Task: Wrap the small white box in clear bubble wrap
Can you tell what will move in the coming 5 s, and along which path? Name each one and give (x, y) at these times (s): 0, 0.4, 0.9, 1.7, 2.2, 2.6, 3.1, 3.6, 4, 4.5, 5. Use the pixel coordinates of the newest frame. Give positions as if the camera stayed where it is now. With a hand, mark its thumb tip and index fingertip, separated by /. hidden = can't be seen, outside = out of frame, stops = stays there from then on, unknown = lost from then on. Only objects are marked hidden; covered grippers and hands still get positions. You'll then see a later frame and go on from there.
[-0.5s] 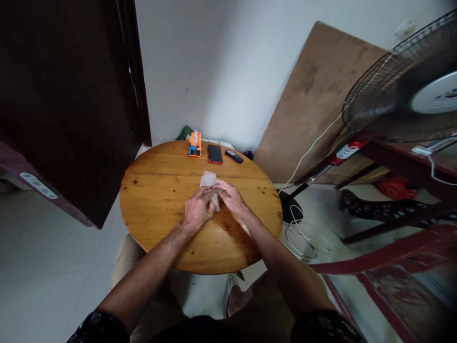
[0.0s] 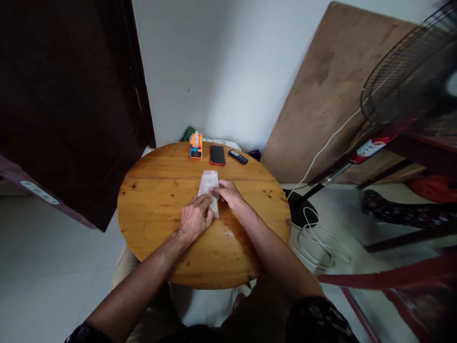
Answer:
clear bubble wrap sheet: (209, 189) (208, 194) (211, 208) (209, 201) (209, 205) (208, 206) (206, 201) stops
small white box: hidden hidden (212, 211) (210, 210) (209, 210) (208, 211) (207, 204) (204, 202) stops
left hand: (208, 210)/(215, 202) (206, 208)/(209, 199) (207, 207)/(201, 188) (211, 202)/(198, 186) (211, 200)/(199, 185) (209, 207)/(198, 185) (205, 201)/(195, 182) (200, 200)/(197, 188) (199, 206)/(201, 195) stops
right hand: (208, 189)/(212, 189) (210, 196)/(211, 195) (213, 218)/(208, 206) (209, 199)/(209, 199) (210, 207)/(208, 199) (210, 197)/(211, 202) (206, 191)/(205, 192) (205, 192)/(201, 193) (207, 189)/(202, 190) (207, 200)/(202, 200) (215, 192)/(209, 189)

